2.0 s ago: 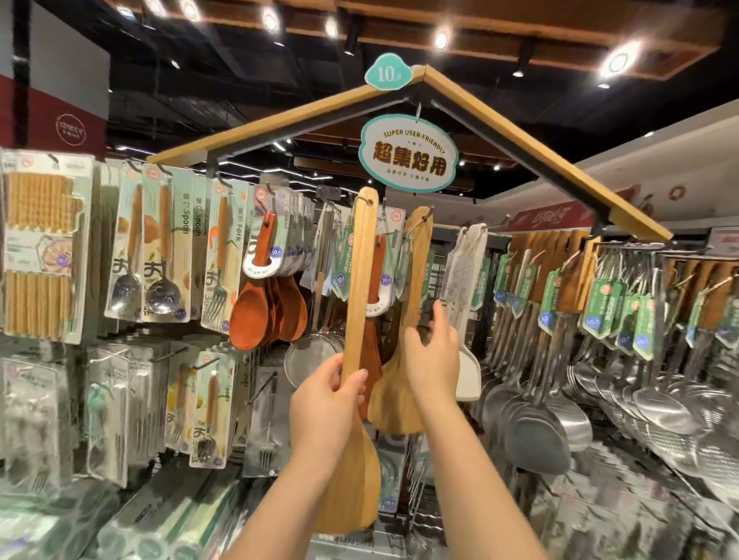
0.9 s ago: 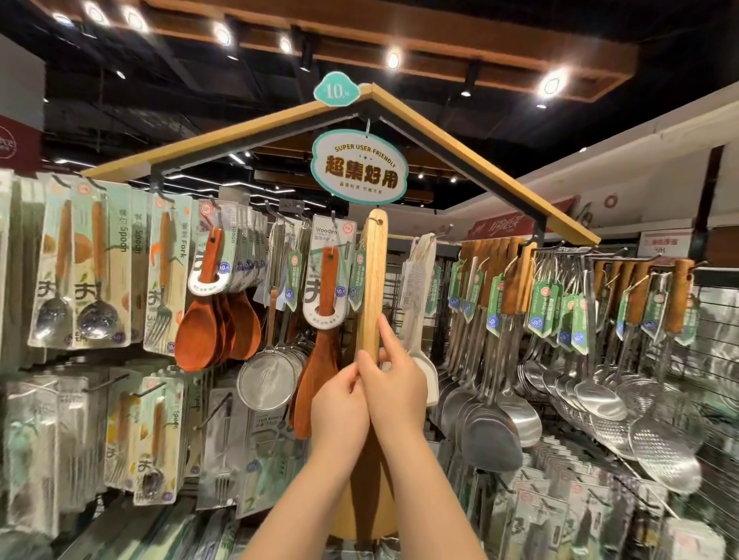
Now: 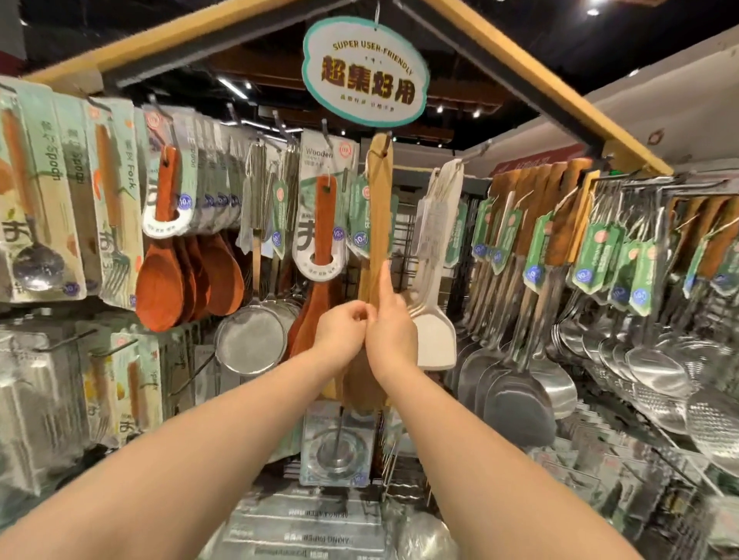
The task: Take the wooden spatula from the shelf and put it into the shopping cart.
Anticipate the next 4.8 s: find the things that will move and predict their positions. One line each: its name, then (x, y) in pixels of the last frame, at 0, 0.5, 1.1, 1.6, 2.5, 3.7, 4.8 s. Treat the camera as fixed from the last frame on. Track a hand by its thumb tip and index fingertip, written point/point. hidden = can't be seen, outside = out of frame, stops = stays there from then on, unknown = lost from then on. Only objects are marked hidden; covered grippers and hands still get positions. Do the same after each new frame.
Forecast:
pale bamboo spatula: (376, 275) (368, 275) (375, 260) stops
left hand: (372, 315)/(379, 318) (339, 361)/(347, 351) outside unknown
right hand: (373, 302)/(385, 254) (361, 366)/(379, 322) outside unknown

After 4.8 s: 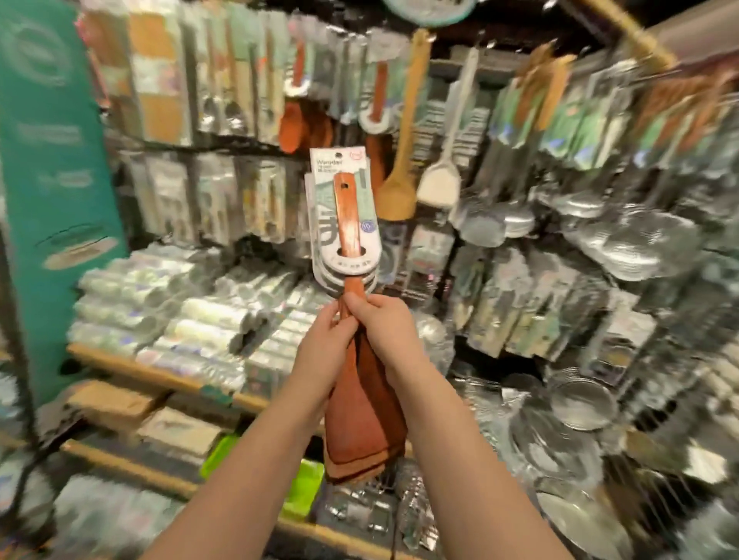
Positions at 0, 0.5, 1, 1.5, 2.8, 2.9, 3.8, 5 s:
reddish wooden spatula with card label: (352, 312) (400, 227) (373, 193) (367, 132) (371, 148) (372, 143) (361, 141) (371, 144)
orange-brown wooden spatula with card label: hidden hidden (359, 192) (326, 155) (320, 153) (321, 154) (317, 156) (306, 151)
brown wooden spatula with card label: hidden (382, 224) (347, 192) (312, 155) (306, 150) (307, 151) (304, 154) (293, 152)
left hand: (363, 313)/(370, 300) (392, 219)/(398, 224) (354, 179)/(359, 188) (314, 143)/(318, 146) (311, 146)/(310, 159) (312, 147)/(311, 160) (308, 150)/(307, 166) (298, 147)/(299, 158)
right hand: (339, 298)/(338, 319) (396, 202)/(389, 226) (373, 172)/(370, 181) (366, 116)/(364, 123) (372, 140)/(368, 143) (376, 140)/(371, 141) (363, 127)/(362, 131) (368, 150)/(369, 161)

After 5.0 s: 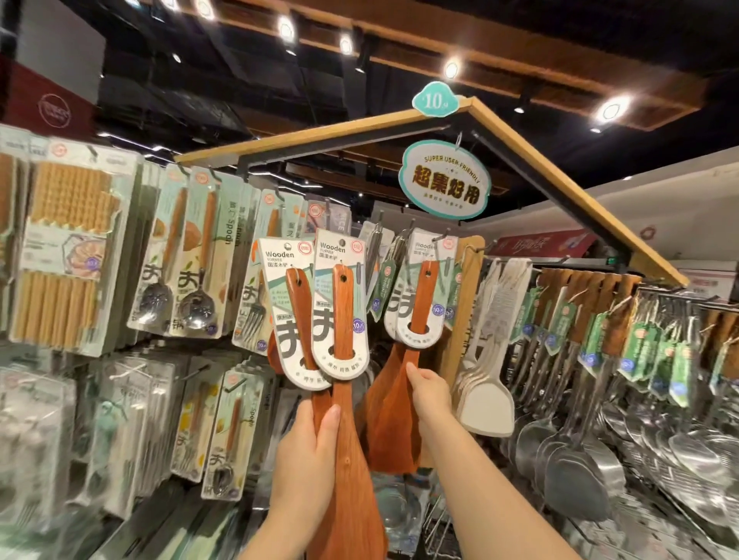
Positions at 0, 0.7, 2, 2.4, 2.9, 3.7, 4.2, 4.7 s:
orange-brown wooden spatula with card label: (343, 404) (404, 414) (424, 368) (418, 353) (416, 357) (412, 368) stops
brown wooden spatula with card label: (321, 406) (375, 414) (339, 399) (319, 389) (393, 405) (433, 392) (437, 375) (428, 373)
orange-brown wooden spatula with card label: hidden hidden (354, 399) (334, 389) (411, 413) (360, 412) (358, 402) (348, 397)
left hand: (331, 397)/(333, 419) (390, 411)/(384, 416) (347, 395)/(350, 409) (328, 386)/(330, 399) (404, 411)/(390, 405) (358, 399)/(365, 407) (358, 393)/(361, 389) (346, 392)/(351, 389)
right hand: (405, 366)/(402, 377) (380, 348)/(392, 341) (418, 315)/(429, 317) (421, 317)/(445, 335) (364, 324)/(446, 288) (427, 313)/(465, 304) (434, 298)/(472, 289) (428, 302)/(458, 297)

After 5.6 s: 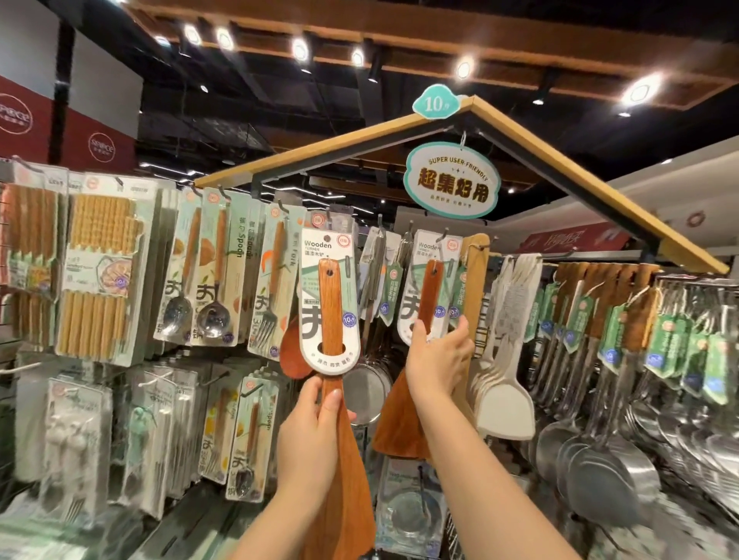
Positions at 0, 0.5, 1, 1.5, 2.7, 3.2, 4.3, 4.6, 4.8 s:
orange-brown wooden spatula with card label: (333, 395) (414, 361) (432, 374) (430, 378) (422, 355) stops
left hand: (333, 387)/(339, 391) (413, 353)/(420, 352) (431, 357)/(439, 352) (429, 359)/(435, 358) (376, 443)/(385, 435) unknown
right hand: (421, 320)/(464, 317) (411, 287)/(457, 258) (430, 297)/(464, 271) (427, 304)/(460, 282) (426, 406)/(456, 368) outside unknown

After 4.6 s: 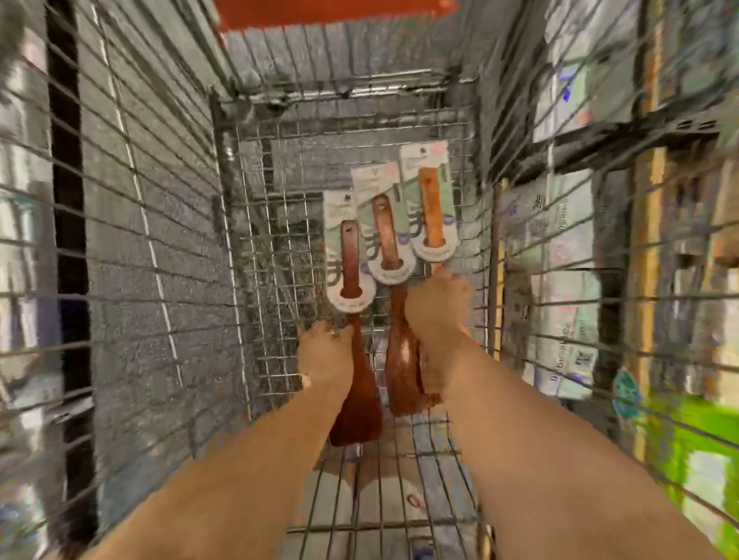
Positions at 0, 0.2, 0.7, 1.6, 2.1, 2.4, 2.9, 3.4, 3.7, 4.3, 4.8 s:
golden wooden spatula with card label: (439, 275) (443, 271) (402, 292) outside hidden hidden hidden hidden hidden hidden hidden
left hand: (348, 326)/(324, 331) (357, 333)/(326, 326) (366, 324)/(353, 324) unknown
right hand: (422, 284)/(452, 270) (439, 285)/(454, 273) (384, 296)/(409, 283) unknown

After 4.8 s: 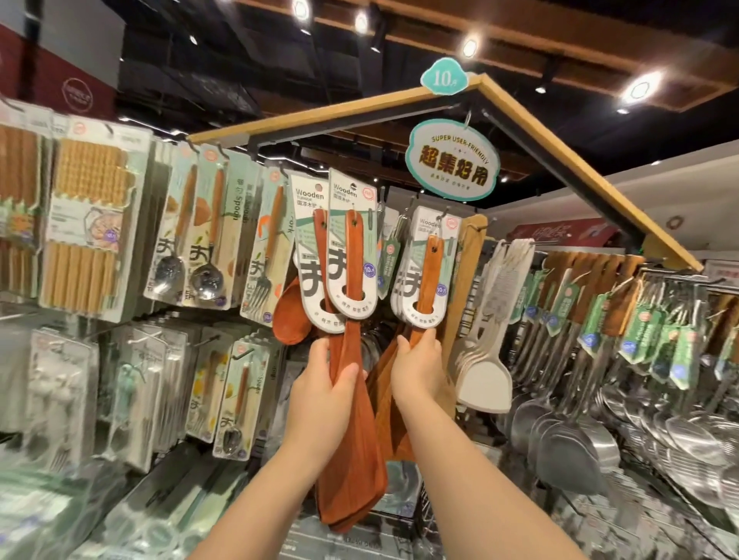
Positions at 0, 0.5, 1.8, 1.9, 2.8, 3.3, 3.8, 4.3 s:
red-brown wooden spatula with card label: (352, 341) (409, 377) (435, 346) (436, 349) (405, 332) hidden hidden hidden
dark red wooden spatula with card label: (335, 349) (386, 387) (354, 373) (354, 373) (347, 386) (421, 376) (423, 354) (415, 350)
left hand: (350, 361)/(348, 347) (390, 385)/(400, 374) (373, 373)/(371, 382) (372, 371)/(370, 381) (364, 385)/(352, 400) (435, 385)/(422, 361) (423, 379)/(419, 362) (420, 374)/(411, 356)
right hand: (407, 333)/(431, 326) (370, 359)/(422, 327) (426, 334)/(455, 300) (426, 338)/(455, 304) (425, 349)/(475, 326) (406, 344)/(455, 302) (409, 319)/(450, 285) (405, 317)/(440, 286)

